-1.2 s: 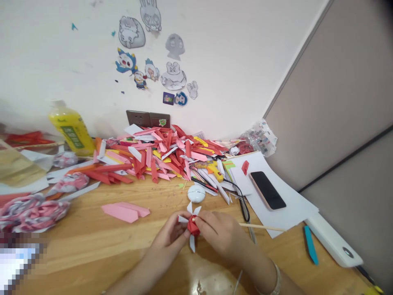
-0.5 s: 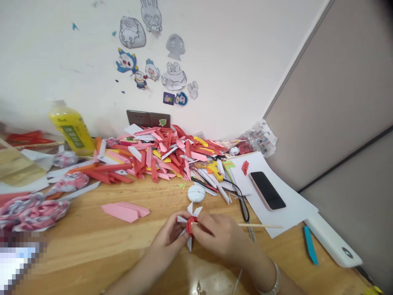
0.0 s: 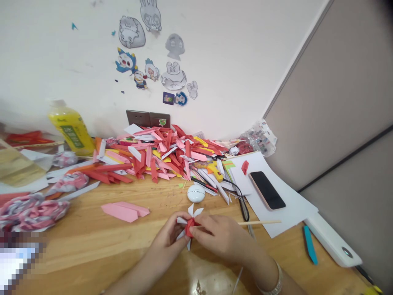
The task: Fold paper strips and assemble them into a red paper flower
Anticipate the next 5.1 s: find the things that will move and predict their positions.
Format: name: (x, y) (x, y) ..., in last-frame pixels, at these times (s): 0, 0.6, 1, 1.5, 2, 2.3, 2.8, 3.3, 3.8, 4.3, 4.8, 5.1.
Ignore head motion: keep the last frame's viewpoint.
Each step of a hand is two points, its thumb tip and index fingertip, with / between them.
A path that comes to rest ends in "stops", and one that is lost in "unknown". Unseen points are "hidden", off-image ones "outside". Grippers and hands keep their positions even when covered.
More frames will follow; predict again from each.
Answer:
right hand: (197, 233)/(194, 232) (196, 231)/(191, 231) (195, 233)/(191, 231) (197, 231)/(193, 230) (198, 226)/(194, 225) (198, 225)/(194, 227) (199, 227)/(197, 228) (200, 224)/(196, 229) (198, 226)/(195, 227) (197, 228)/(193, 224) (198, 225)/(196, 227) (197, 228)/(195, 228)

